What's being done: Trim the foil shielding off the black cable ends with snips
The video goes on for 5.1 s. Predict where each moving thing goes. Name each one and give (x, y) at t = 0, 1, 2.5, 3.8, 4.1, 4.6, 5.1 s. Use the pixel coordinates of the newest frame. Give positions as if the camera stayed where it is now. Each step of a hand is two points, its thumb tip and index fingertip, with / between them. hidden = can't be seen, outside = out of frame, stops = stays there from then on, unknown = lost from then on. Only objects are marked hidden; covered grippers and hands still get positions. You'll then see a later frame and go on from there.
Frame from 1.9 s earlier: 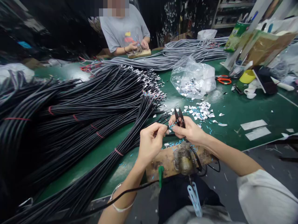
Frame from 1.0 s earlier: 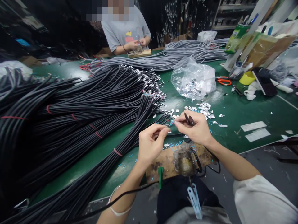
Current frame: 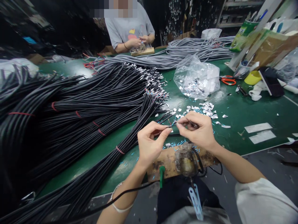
black thread snips: (192, 125) (184, 128) (187, 129) (190, 121) (193, 122) (191, 122) (189, 121)
black cable with stripped end: (169, 126) (163, 128) (165, 126) (168, 128) (169, 128) (167, 127) (170, 128)
left hand: (171, 129)/(169, 131) (161, 129)/(163, 131) (165, 125)/(167, 136) (171, 132)/(168, 133) (171, 132)/(169, 133) (169, 131)/(167, 132) (174, 130)/(172, 131)
right hand: (177, 125)/(176, 127) (173, 128)/(167, 126) (175, 125)/(169, 124) (174, 125)/(174, 125) (177, 126)/(175, 127) (170, 128)/(174, 128) (175, 125)/(174, 125)

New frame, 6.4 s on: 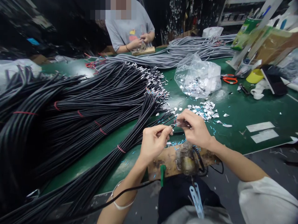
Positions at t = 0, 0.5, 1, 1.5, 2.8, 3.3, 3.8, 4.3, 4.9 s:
black thread snips: (186, 124) (189, 123) (190, 124) (190, 125) (184, 118) (194, 125) (192, 124) (189, 125) (186, 128)
right hand: (179, 125)/(178, 127) (175, 122)/(175, 125) (177, 126)/(175, 126) (178, 126)/(176, 127) (173, 127)/(174, 130) (180, 123)/(178, 125) (178, 124)/(174, 123) (176, 125)/(172, 124) (176, 130)/(173, 129)

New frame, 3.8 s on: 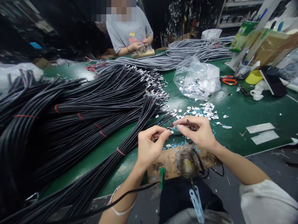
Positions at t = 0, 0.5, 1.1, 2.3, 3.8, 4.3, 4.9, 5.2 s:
black thread snips: (191, 126) (188, 127) (186, 130) (186, 130) (182, 125) (184, 128) (190, 126) (185, 129)
black cable with stripped end: (168, 129) (168, 129) (168, 129) (168, 128) (167, 121) (165, 123) (159, 120) (156, 125)
left hand: (169, 131)/(168, 135) (168, 130)/(168, 137) (169, 129)/(168, 136) (169, 129)/(168, 137) (166, 122)/(166, 121) (164, 126)/(166, 112) (158, 123)/(163, 114) (158, 125)/(162, 123)

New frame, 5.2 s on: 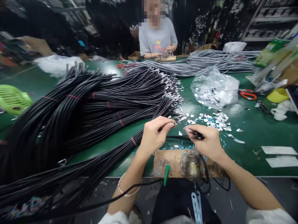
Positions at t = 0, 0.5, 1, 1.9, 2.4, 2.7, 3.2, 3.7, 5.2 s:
black thread snips: (196, 134) (199, 136) (196, 128) (197, 134) (200, 129) (203, 137) (203, 132) (200, 126) (193, 139)
black cable with stripped end: (171, 124) (174, 126) (175, 125) (179, 127) (179, 131) (181, 130) (181, 133) (180, 127) (182, 131)
left hand: (173, 124)/(176, 124) (175, 123)/(176, 126) (177, 127)/(179, 124) (181, 128)/(180, 128) (179, 130)/(180, 130) (182, 131)/(183, 133) (182, 129)/(177, 142) (182, 128)/(183, 133) (182, 129)/(182, 134)
right hand: (190, 133)/(184, 131) (192, 134)/(185, 132) (188, 128)/(185, 119) (187, 129)/(182, 125) (188, 127)/(188, 135) (189, 131)/(187, 135) (185, 133)/(184, 137) (194, 125)/(189, 121) (185, 137)/(183, 138)

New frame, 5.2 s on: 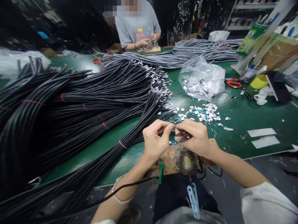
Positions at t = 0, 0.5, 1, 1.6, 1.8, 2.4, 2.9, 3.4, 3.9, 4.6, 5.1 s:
black thread snips: (184, 134) (194, 122) (188, 125) (189, 128) (190, 127) (189, 128) (194, 120) (188, 120) (195, 118) (195, 125) (189, 128)
black cable with stripped end: (172, 126) (171, 125) (167, 126) (167, 127) (168, 124) (166, 126) (174, 127) (173, 128) (169, 125) (171, 124) (167, 126)
left hand: (173, 124)/(174, 129) (172, 125)/(174, 130) (166, 127)/(168, 127) (166, 127)/(168, 127) (167, 126)/(168, 124) (169, 123)/(168, 136) (175, 129)/(174, 133) (174, 128)/(173, 135) (171, 125)/(170, 134) (171, 128)/(172, 126) (168, 126)/(167, 128)
right hand: (176, 133)/(174, 133) (179, 124)/(178, 125) (178, 123)/(172, 120) (176, 126)/(169, 126) (177, 124)/(169, 124) (179, 124)/(174, 123) (176, 128)/(180, 128) (175, 129)/(180, 131) (183, 116)/(180, 121) (182, 124)/(180, 115) (178, 125)/(171, 120)

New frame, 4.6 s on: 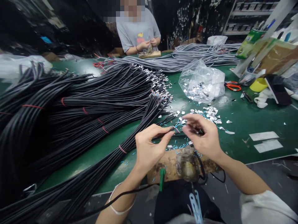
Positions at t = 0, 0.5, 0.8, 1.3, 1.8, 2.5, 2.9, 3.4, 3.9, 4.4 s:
black thread snips: (197, 130) (190, 133) (190, 133) (191, 133) (191, 133) (192, 133) (194, 127) (195, 129) (186, 120) (194, 117)
left hand: (172, 133)/(173, 131) (168, 131)/(168, 133) (168, 132)/(168, 133) (168, 132)/(167, 133) (168, 132)/(168, 133) (167, 129)/(171, 137) (172, 132)/(173, 135) (174, 133)/(172, 137) (172, 131)/(173, 132) (173, 131)/(173, 135)
right hand: (184, 129)/(181, 120) (179, 130)/(172, 125) (178, 131)/(171, 127) (179, 130)/(171, 126) (179, 131)/(173, 126) (179, 130)/(173, 126) (179, 130)/(180, 127) (179, 128)/(181, 130) (174, 130)/(179, 127) (184, 121)/(187, 122)

